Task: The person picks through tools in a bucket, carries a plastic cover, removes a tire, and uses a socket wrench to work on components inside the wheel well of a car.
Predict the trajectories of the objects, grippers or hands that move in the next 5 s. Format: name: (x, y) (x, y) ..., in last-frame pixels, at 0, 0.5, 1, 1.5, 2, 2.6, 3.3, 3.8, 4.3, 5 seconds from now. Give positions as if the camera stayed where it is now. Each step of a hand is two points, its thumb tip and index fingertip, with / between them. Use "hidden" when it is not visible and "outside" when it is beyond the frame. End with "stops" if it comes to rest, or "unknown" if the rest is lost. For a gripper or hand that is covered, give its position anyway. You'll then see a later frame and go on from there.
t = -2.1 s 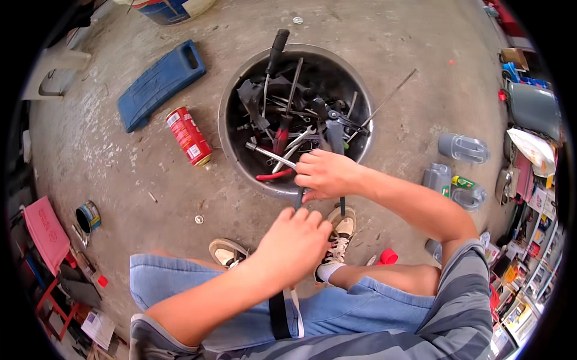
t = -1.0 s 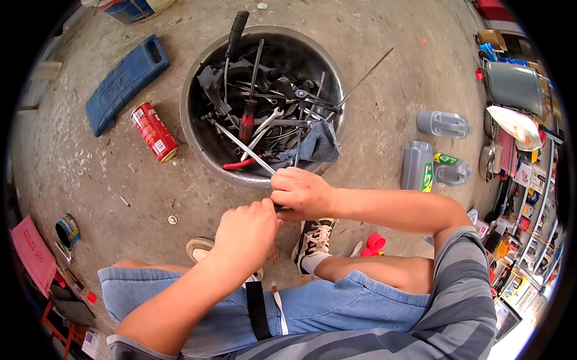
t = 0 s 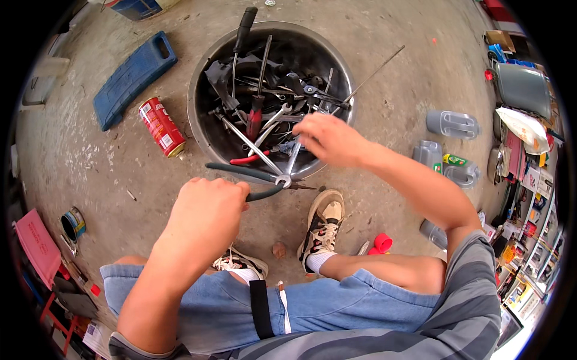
dark green-handled pliers: (261, 183) (257, 179) (220, 125) (226, 138) (225, 141) (226, 149) (224, 147) (220, 146) (221, 150) (218, 156)
red-handled screwdriver: (256, 112) (256, 112) (256, 112) (256, 112) (256, 112) (255, 134) (242, 138) stops
black-handled flexible pickup tool: (241, 43) (241, 43) (241, 43) (241, 43) (269, 33) (346, 79) (334, 143) (317, 132) (317, 132) (313, 138)
blue-gray rag: (305, 139) (305, 146) (297, 157) (292, 132) stops
black plastic bracket: (221, 83) (221, 83) (221, 83) (221, 83) (226, 92) (336, 118) (332, 124) (329, 130) stops
left hand: (241, 205)/(232, 203) (230, 197)/(221, 196) (206, 151)/(197, 151) (217, 175)/(207, 176) (213, 178)/(204, 178) (217, 194)/(208, 190) (212, 189)/(200, 192) (213, 180)/(200, 187) (223, 191)/(208, 195) (219, 194)/(205, 200)
right hand: (303, 142)/(299, 133) (319, 151)/(309, 138) (313, 161)/(305, 154) (240, 87)/(216, 59) (242, 94)/(222, 67) (276, 108)/(277, 81) (269, 148)/(275, 104) (253, 128)/(281, 93) (247, 109)/(258, 85) (248, 134)/(265, 110)

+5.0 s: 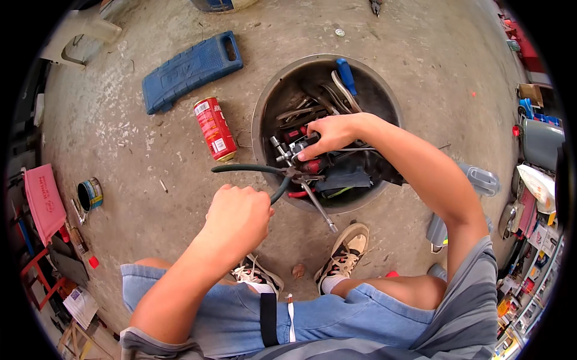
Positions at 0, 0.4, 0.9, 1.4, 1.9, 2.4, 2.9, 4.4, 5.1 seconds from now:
dark green-handled pliers: (276, 175) (282, 182) (281, 182) (276, 191) (241, 157) (268, 148) (272, 112) (298, 130) (298, 130)
red-handled screwdriver: (312, 166) (312, 166) (312, 166) (312, 166) (312, 166) (312, 166) (312, 166) (315, 183) (329, 152)
black-handled flexible pickup tool: (363, 176) (362, 182) (365, 227) (365, 227) (365, 227) (365, 227) (365, 227) (365, 227) (361, 207)
black and silver air ratchet: hidden hidden hidden hidden (333, 185) (351, 199) (351, 199) (351, 199) (365, 188)
left hand: (270, 212)/(254, 214) (277, 227)/(259, 227) (274, 234)/(259, 234) (252, 216)/(236, 219) (220, 176)/(207, 185) (266, 153)/(255, 154) (271, 119)/(261, 93) (259, 111)/(299, 137) (252, 104)/(287, 127)
right hand: (304, 160)/(319, 138) (333, 183)/(331, 144) (326, 193)/(326, 143) (317, 186)/(328, 155) (334, 197)/(340, 170) (339, 181)/(341, 168) (336, 156)/(331, 145) (316, 209)/(317, 174) (332, 171)/(324, 153)

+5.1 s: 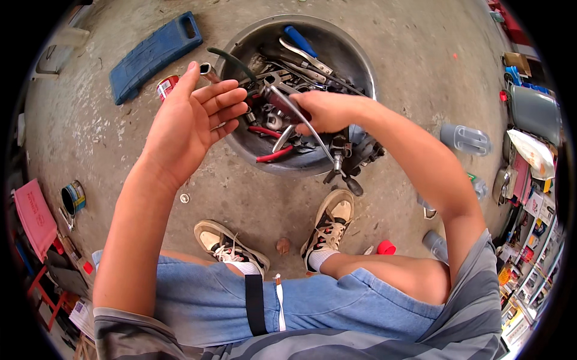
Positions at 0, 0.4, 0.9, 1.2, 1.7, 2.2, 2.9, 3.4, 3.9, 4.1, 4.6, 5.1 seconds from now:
red-handled pliers: (270, 144) (270, 144) (270, 144) (270, 144) (270, 144) (286, 152) (278, 153) (267, 138) (319, 136) (328, 139) (335, 137) (332, 142)
red-handled screwdriver: (287, 103) (294, 72) (294, 78) (306, 87) (316, 82) (311, 88) (298, 96) (303, 96) (311, 98) stops
black-handled flexible pickup tool: (331, 160) (343, 147) (339, 155) (346, 156) (359, 151) (353, 153) (352, 156) (358, 176) stops
long chrome socket wrench bar: (211, 74) (211, 74) (273, 68) (281, 65) (280, 74) (282, 101) stops
black and silver air ratchet: (340, 147) (353, 114) (349, 126) (360, 151) (375, 156) (355, 130) stops
left hand: (196, 65)/(238, 84) (195, 72)/(229, 86) (260, 138)/(264, 133) (266, 128)/(265, 127) (262, 140)/(263, 131) (254, 146)/(259, 141) (259, 146)/(262, 148) (259, 118)/(264, 118) (295, 95)/(297, 103) (267, 118)/(266, 119) (271, 137)/(272, 127) (262, 148)/(275, 134)
right hand: (301, 131)/(291, 115) (310, 99)/(311, 90) (303, 101)/(309, 88) (311, 111)/(315, 102) (315, 105)/(319, 94) (311, 108)/(316, 99) (308, 108)/(311, 92) (271, 102)/(265, 85) (295, 135)/(301, 132) (307, 138)/(309, 137) (315, 144)/(310, 138) (309, 144)/(311, 141)

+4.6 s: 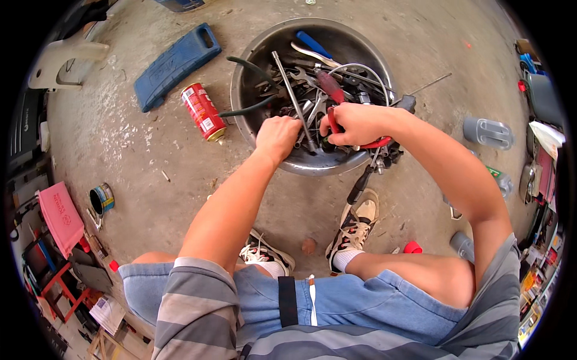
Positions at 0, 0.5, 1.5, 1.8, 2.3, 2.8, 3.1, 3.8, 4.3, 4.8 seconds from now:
dark green-handled pliers: (264, 88) (264, 88) (264, 88) (264, 88) (264, 88) (264, 88) (254, 98) (287, 148) (287, 148) (291, 153)
red-handled pliers: (353, 133) (349, 139) (342, 153) (332, 160) stops
small chrome socket: hidden (280, 137) (246, 160) (187, 143) (169, 113) (161, 109) (141, 114) (148, 99) (149, 96) (161, 92)
blue-handled screwdriver: (314, 45) (314, 45) (314, 45) (314, 45) (314, 45) (314, 45) (314, 45) (314, 45) (301, 72) (275, 150)
silver locking pliers: (316, 57) (316, 57) (316, 57) (316, 57) (316, 57) (316, 57) (316, 57) (316, 57) (296, 84) (273, 142)
left hand: (295, 138)/(296, 129) (283, 147)/(295, 133) (224, 170)/(249, 120) (165, 137)/(187, 117) (142, 107)/(172, 90) (137, 105)/(164, 92) (121, 112)/(142, 98) (123, 96)/(149, 82) (128, 91)/(152, 79) (136, 84)/(165, 73)
right hand: (337, 142)/(332, 136) (331, 143)/(333, 140) (284, 139)/(286, 142) (297, 229)/(304, 218) outside (285, 130)/(276, 97) (270, 114)/(256, 70) (321, 77)/(327, 55) (327, 87)/(322, 76) (304, 144)/(297, 136)

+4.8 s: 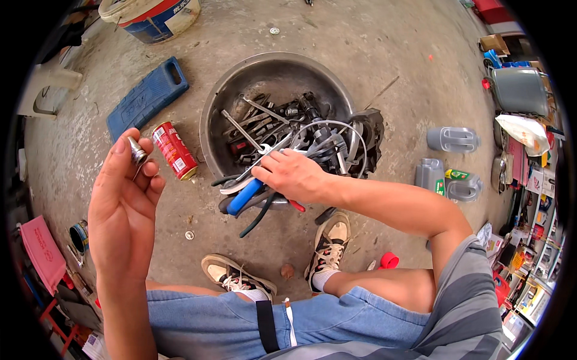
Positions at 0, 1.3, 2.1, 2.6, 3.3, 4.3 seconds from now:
dark green-handled pliers: (260, 193) (267, 183) stops
small chrome socket: (137, 151) (124, 169) hidden hidden hidden hidden
black-handled ratchet wrench: hidden hidden (177, 152) (176, 149) (166, 145) (151, 148)
blue-handled screwdriver: (245, 195) (249, 128) stops
black and silver air ratchet: (324, 165) (324, 165) (324, 165) (295, 173) (268, 77) (268, 77)
silver locking pliers: (242, 184) (250, 150) stops
left hand: (114, 145)/(138, 131) (104, 168)/(125, 146) (161, 161)/(171, 180) (158, 155)/(171, 176) (148, 149)/(161, 175) (135, 153)/(148, 182)
right hand: (271, 179)/(263, 172) (332, 89)/(339, 85) (320, 165)/(288, 139) (303, 148)/(289, 136) (308, 154)/(281, 151) (300, 144)/(283, 126)

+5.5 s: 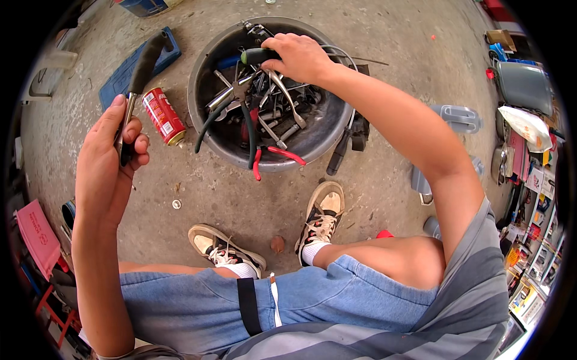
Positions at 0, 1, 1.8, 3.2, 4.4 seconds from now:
dark green-handled pliers: (233, 106) (254, 135) (286, 143) hidden hidden
black-handled ratchet wrench: (135, 92) (120, 93) (113, 95) (220, 53) (160, 139)
green-handled screwdriver: (260, 56) (287, 55) stops
left hand: (121, 96)/(130, 117) (108, 99)/(117, 116) (104, 91)/(111, 113) (187, 80)/(188, 82) (131, 130)/(151, 125)
right hand: (264, 66)/(267, 46) (242, 142)/(245, 115) (311, 165)/(302, 130) (247, 19)/(219, 35) (155, 160)/(155, 159)

